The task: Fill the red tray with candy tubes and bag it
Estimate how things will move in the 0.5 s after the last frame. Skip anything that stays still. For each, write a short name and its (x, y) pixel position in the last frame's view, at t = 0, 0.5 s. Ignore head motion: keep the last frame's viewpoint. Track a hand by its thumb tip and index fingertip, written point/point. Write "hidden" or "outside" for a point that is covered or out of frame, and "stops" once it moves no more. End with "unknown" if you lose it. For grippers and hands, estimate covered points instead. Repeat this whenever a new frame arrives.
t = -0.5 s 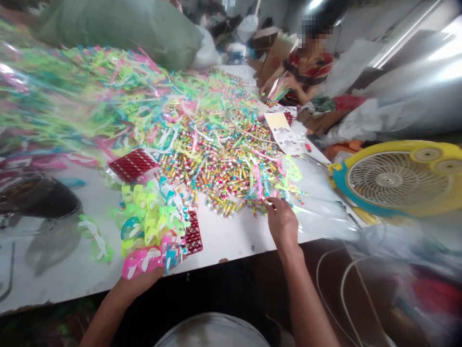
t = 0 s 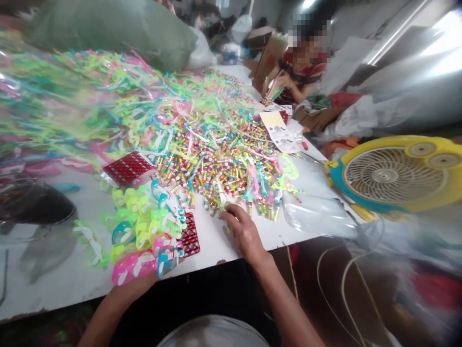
candy tube with green toy top: (219, 198) (209, 199)
right hand: (232, 222)/(221, 213) (222, 211)/(224, 213)

